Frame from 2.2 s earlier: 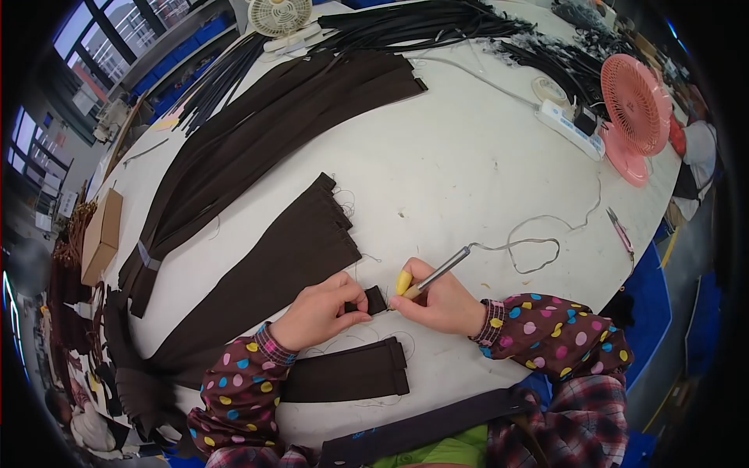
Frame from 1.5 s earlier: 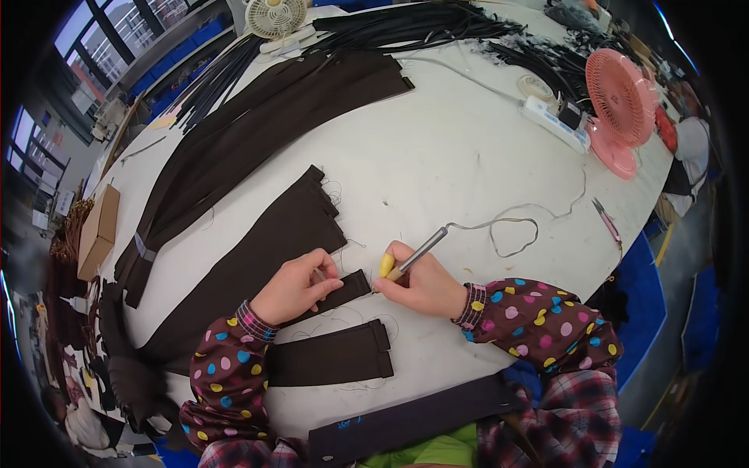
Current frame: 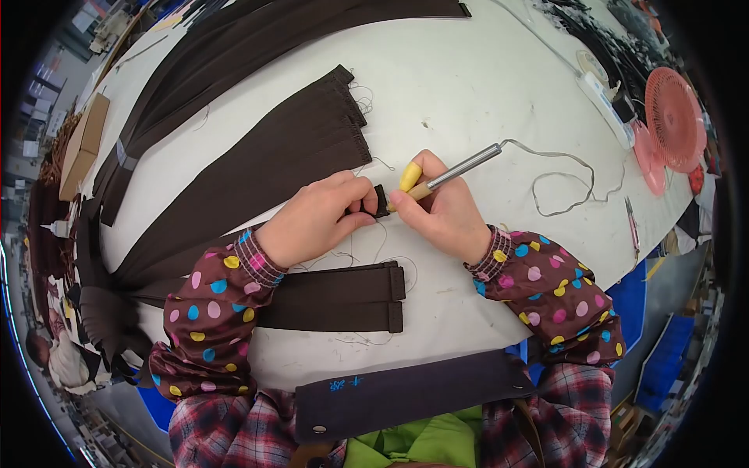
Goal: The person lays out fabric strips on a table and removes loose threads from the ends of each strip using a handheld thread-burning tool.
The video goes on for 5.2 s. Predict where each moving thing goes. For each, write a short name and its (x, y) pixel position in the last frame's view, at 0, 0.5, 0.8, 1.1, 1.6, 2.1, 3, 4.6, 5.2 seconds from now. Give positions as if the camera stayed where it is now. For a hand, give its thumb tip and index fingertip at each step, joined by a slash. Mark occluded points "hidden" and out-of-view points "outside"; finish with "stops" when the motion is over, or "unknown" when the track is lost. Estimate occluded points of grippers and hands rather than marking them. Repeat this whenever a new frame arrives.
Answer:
corded thread-burning pen: (451, 174) (448, 178) (446, 176) (447, 177) (455, 175) (461, 170) (448, 168) hidden (462, 160)
dark brown fabric strip: (372, 205) (377, 204) (376, 204) (379, 206) (369, 211) (370, 216) (367, 215) (366, 217) (351, 206)
left hand: (367, 223)/(365, 210) (370, 213)/(365, 205) (370, 211)/(365, 203) (372, 211)/(367, 203) (366, 194)/(358, 187) (364, 188)/(359, 187) (369, 184)/(365, 182) (373, 188)/(367, 191) (342, 186)/(336, 163)
right hand: (392, 196)/(410, 187) (391, 202)/(413, 188) (390, 200)/(411, 186) (393, 201)/(413, 188) (397, 197)/(418, 190) (403, 186)/(424, 178) (392, 184)/(413, 176) unknown

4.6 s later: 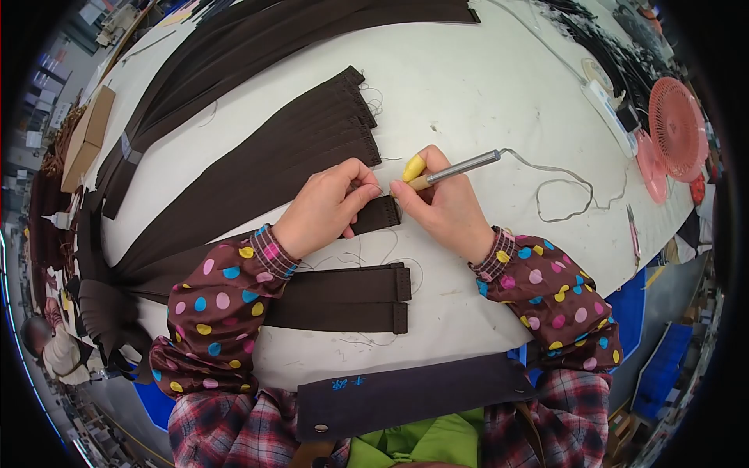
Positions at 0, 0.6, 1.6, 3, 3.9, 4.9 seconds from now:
corded thread-burning pen: hidden (466, 163) (478, 174) (451, 196) (461, 188) (458, 190)
dark brown fabric strip: (370, 218) (355, 205) (358, 202) (378, 216) (360, 231) (362, 228)
left hand: (377, 188)/(371, 192) (347, 186)/(342, 162) (356, 215)/(340, 192) (374, 222)/(364, 218) (382, 221)/(384, 210) (387, 215)/(381, 208)

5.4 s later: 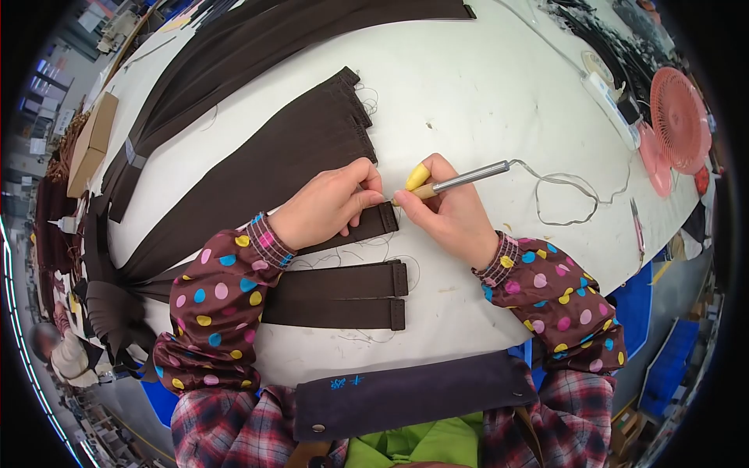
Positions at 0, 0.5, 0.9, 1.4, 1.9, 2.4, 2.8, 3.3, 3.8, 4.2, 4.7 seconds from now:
corded thread-burning pen: (455, 181) (452, 181) (450, 181) (450, 181) (447, 180) (474, 170) (457, 167) (460, 174) (453, 177) stops
left hand: (379, 195)/(369, 197) (384, 196)/(371, 195) (382, 195)/(372, 194) (381, 193)/(372, 193) (382, 191)/(373, 192) (396, 210)/(388, 197) (382, 194)/(372, 190) (383, 189)/(369, 185) (383, 187)/(369, 177) stops
right hand: (398, 196)/(419, 189) (397, 195)/(419, 188) (398, 196)/(419, 187) (398, 196)/(417, 186) (397, 195)/(418, 186) (421, 180)/(438, 175) (415, 182)/(432, 178) (404, 189)/(422, 182) (400, 191)/(419, 183) stops

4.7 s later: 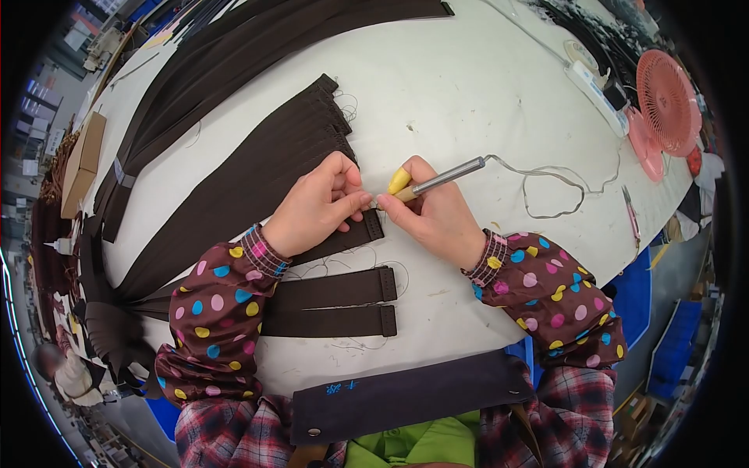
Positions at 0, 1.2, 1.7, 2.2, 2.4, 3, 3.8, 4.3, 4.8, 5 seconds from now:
corded thread-burning pen: (434, 181) (452, 176) (420, 218) (419, 212) (416, 211) (422, 221) (415, 222) (421, 211) (421, 210) (413, 213)
dark brown fabric strip: (351, 235) (344, 233) (344, 210) (340, 223) (340, 224) (344, 288) (334, 279) stops
dark brown fabric strip: hidden (335, 165) (335, 165) (335, 165) (335, 165) (335, 165) (335, 165) (344, 184) (361, 222) (360, 229)
left hand: (367, 195)/(354, 188) (351, 202)/(342, 177) (361, 224)/(352, 206) (350, 206)/(352, 198) (350, 204)/(351, 198) (366, 270)/(362, 259) (493, 462)/outside (349, 202)/(339, 164) (371, 234)/(361, 198) (375, 241)/(361, 202)
right hand: (382, 200)/(403, 190) (395, 188)/(413, 182) (381, 215)/(386, 192) (378, 215)/(391, 190) (375, 219)/(385, 195) (386, 225)/(394, 201) (380, 219)/(389, 203) (386, 208)/(395, 191) (388, 205)/(399, 184) (376, 225)/(387, 190)

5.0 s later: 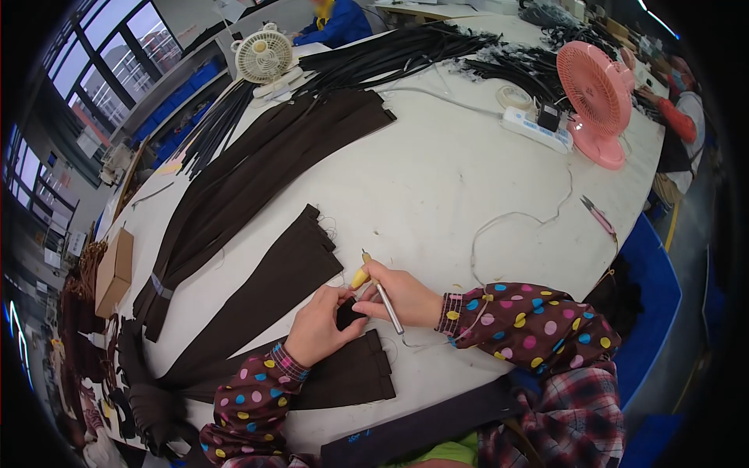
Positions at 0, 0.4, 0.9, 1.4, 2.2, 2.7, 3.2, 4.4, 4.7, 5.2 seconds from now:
corded thread-burning pen: (384, 295) (378, 300) (381, 301) (381, 298) (400, 267) (412, 246) (388, 298) (405, 264) (405, 267) (400, 267)
left hand: (363, 321)/(347, 295) (368, 323)/(342, 294) (363, 314)/(344, 297) (346, 297)/(340, 295) (365, 322)/(368, 311) (348, 299)/(347, 300) (347, 297)/(344, 299) (352, 303)/(346, 299) (344, 300)/(342, 296) (343, 304)/(342, 300)
right hand: (358, 309)/(361, 283) (360, 312)/(358, 287) (361, 307)/(360, 287) (360, 301)/(361, 284) (368, 275)/(371, 259) (391, 248)/(392, 231) (370, 308)/(366, 290) (368, 269)/(375, 256) (370, 266)/(362, 269) (364, 284)/(378, 284)

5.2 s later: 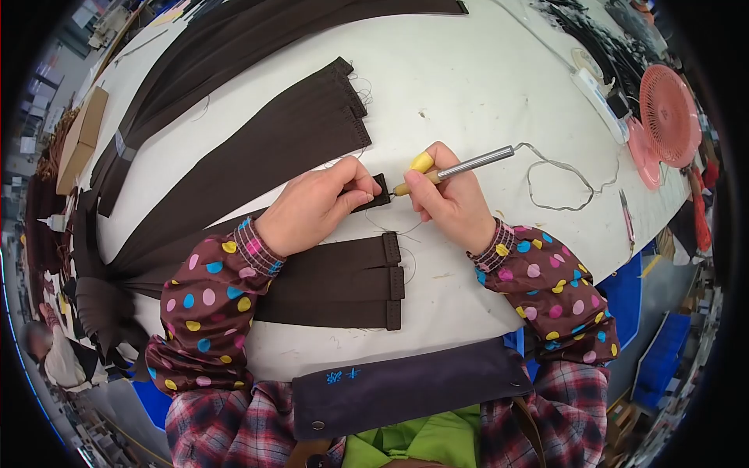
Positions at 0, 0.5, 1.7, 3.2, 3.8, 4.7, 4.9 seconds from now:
dark brown fabric strip: (370, 198) (369, 199) (363, 203) (356, 203) stops
left hand: (362, 194)/(361, 188) (361, 192)/(360, 186) (369, 206)/(372, 190) (370, 190)/(363, 181) (364, 177)/(358, 178) (362, 193)/(352, 173) (364, 200)/(356, 181)

